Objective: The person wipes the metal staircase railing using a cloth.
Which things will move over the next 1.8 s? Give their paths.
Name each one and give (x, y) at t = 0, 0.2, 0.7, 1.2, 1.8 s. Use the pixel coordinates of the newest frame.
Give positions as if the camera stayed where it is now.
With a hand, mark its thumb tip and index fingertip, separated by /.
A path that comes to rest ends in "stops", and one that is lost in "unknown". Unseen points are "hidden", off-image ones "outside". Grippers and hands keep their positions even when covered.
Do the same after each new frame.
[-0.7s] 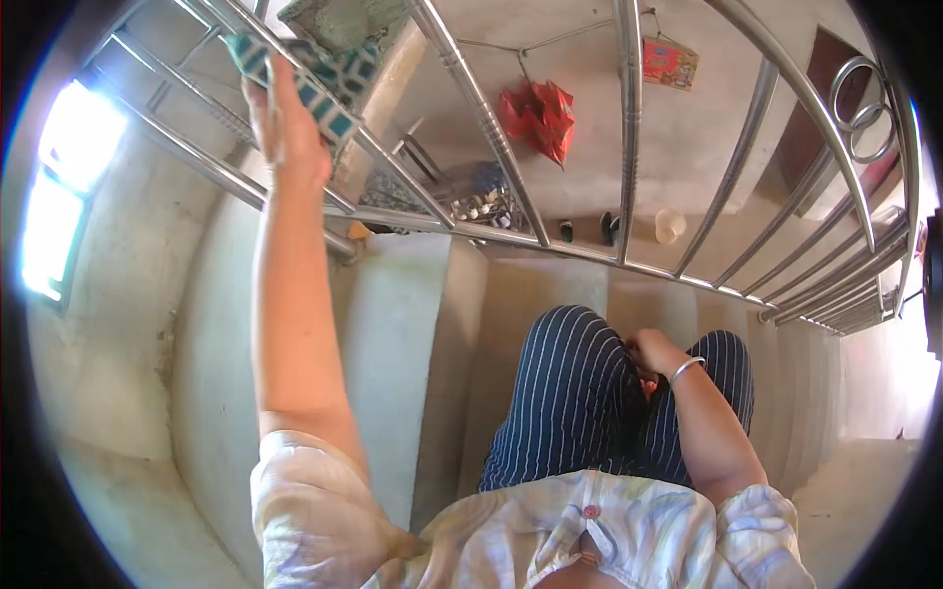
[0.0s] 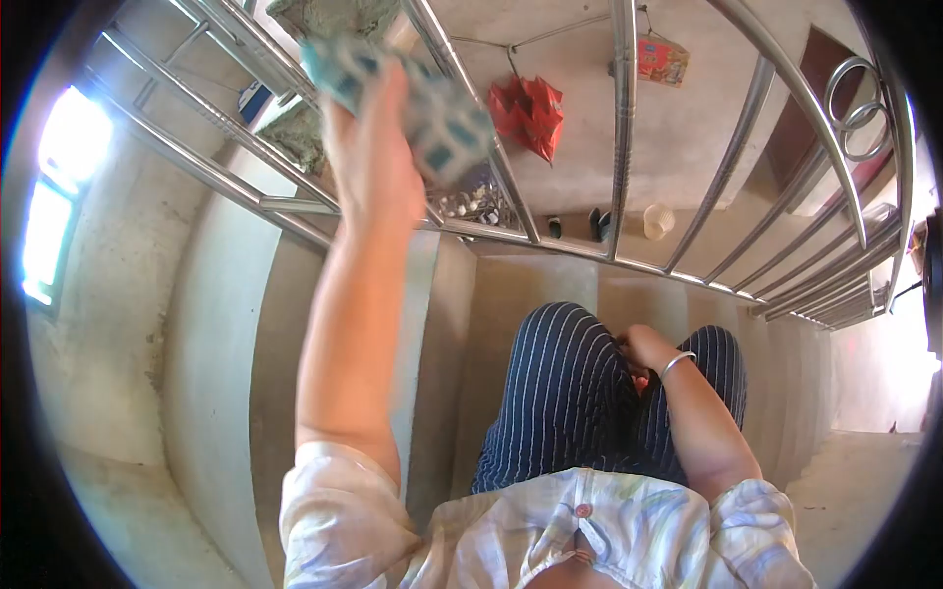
teal and white patterned cloth: (413, 106) (443, 12) (529, 237) outside (573, 213)
left hand: (393, 68)/(379, 65) outside (542, 215)/(517, 195) outside (580, 200)/(569, 186)

